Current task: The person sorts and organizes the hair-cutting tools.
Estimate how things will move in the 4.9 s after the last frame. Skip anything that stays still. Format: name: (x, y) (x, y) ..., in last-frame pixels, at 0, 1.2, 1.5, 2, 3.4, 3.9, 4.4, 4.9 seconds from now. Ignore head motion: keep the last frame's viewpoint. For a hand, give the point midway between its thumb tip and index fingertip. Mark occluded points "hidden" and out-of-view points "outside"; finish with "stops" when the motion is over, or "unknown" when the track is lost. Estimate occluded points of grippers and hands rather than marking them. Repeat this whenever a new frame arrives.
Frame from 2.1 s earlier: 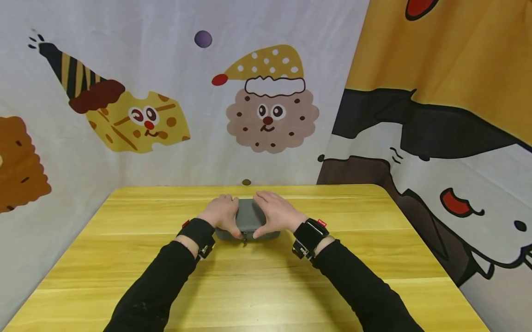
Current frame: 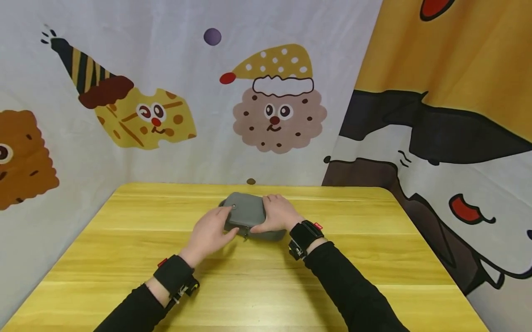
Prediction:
left hand: (236, 220) (242, 242) (244, 241) (246, 239) (239, 235) (234, 235) (217, 233) (213, 232)

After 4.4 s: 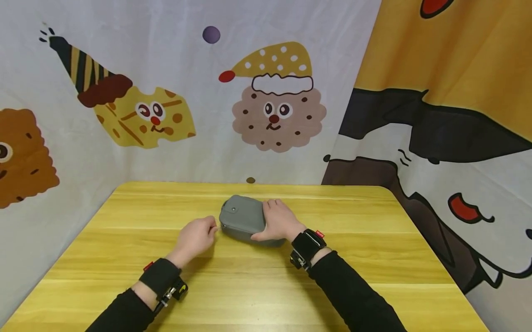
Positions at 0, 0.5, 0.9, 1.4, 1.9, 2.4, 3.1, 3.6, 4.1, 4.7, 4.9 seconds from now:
left hand: (216, 232) (213, 231) (210, 225) (212, 217) (218, 208) (222, 211) (226, 208) (229, 207) stops

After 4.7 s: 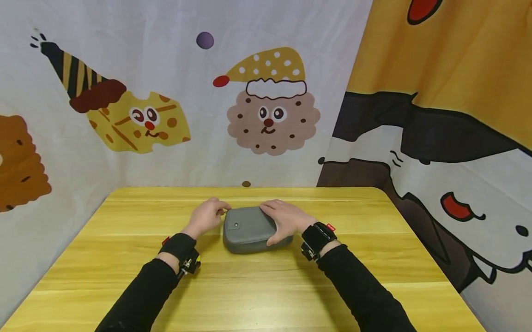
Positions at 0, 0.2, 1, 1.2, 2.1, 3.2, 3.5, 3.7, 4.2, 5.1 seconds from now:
left hand: (227, 212) (227, 213) (229, 211) (229, 211) (229, 212) (229, 212) (229, 213) (228, 214) (232, 211) (239, 209)

